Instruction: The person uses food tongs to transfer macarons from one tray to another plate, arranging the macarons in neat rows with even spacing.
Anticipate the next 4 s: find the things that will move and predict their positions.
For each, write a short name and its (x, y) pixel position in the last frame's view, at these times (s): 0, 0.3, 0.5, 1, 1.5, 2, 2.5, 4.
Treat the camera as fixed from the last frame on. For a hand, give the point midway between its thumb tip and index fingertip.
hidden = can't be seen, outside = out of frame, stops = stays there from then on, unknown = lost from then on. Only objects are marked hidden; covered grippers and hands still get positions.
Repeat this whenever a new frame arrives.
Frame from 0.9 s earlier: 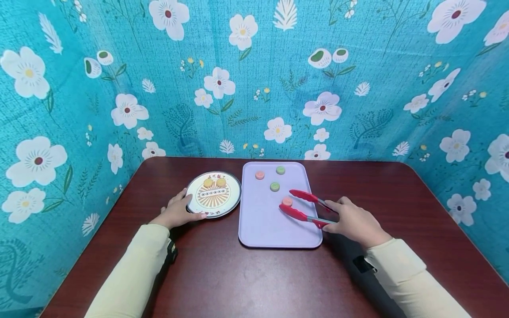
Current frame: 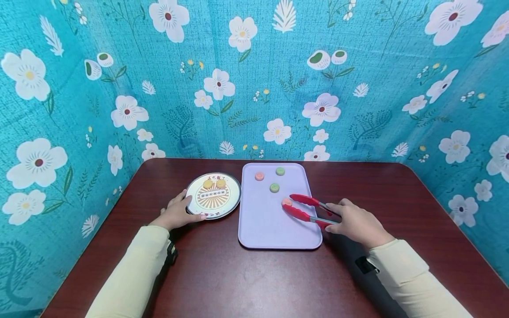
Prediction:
red-tipped metal tongs: (313, 211) (314, 212) (314, 212) (314, 212) (313, 210) (312, 208) (308, 204) (296, 198)
pink macaron: (287, 202) (287, 202) (287, 202) (287, 202) (286, 200) (285, 198) (281, 194) (270, 187)
right hand: (331, 220) (331, 220) (331, 221) (331, 220) (330, 218) (329, 216) (326, 212) (313, 205)

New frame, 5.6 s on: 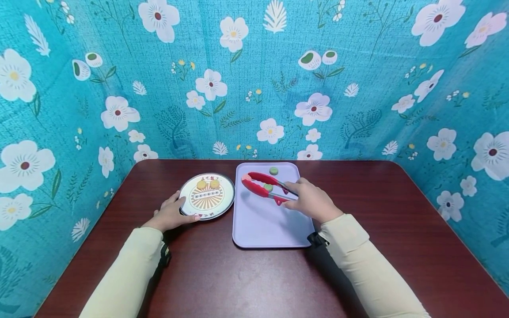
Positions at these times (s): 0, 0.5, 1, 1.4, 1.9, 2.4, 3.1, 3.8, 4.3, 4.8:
red-tipped metal tongs: (274, 190) (270, 189) (266, 187) (263, 187) (258, 188) (252, 190) (246, 190) (241, 190) (237, 192) (234, 193)
pink macaron: (247, 178) (242, 178) (238, 177) (234, 177) (230, 178) (225, 181) (219, 181) (214, 181) (209, 183) (208, 184)
right hand: (288, 196) (284, 195) (280, 194) (276, 194) (271, 195) (265, 196) (260, 196) (255, 195) (249, 197) (247, 198)

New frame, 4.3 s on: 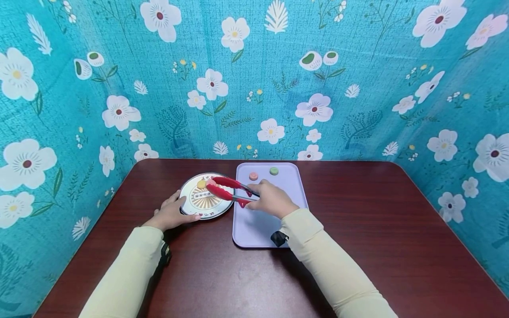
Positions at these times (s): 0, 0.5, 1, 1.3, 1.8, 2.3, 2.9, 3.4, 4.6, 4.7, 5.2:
red-tipped metal tongs: (237, 192) (234, 193) (230, 193) (230, 194) (228, 196) (225, 197) (224, 199) stops
pink macaron: (210, 183) (208, 184) (205, 184) (204, 186) (203, 189) (201, 191) stops
right hand: (250, 197) (248, 198) (244, 198) (242, 199) (239, 201) (237, 202) (236, 203) (234, 202) stops

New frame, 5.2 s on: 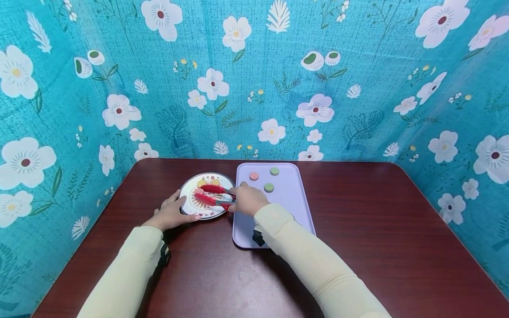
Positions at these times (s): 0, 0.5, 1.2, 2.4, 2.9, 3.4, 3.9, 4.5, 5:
red-tipped metal tongs: (221, 198) (221, 197) (221, 197) (228, 193) (233, 192) (240, 191) (248, 191) (253, 194) (260, 195)
right hand: (233, 200) (232, 201) (233, 201) (241, 197) (247, 196) (254, 194) (262, 195) (268, 199) (273, 201)

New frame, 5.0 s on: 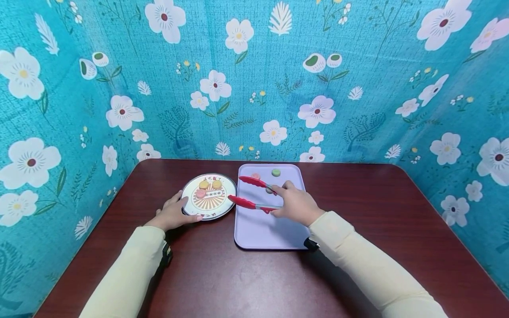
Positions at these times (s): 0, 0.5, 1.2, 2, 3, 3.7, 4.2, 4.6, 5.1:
red-tipped metal tongs: (262, 196) (266, 196) (271, 194) (274, 191) (277, 187) stops
right hand: (275, 202) (280, 202) (284, 200) (288, 197) (291, 193) stops

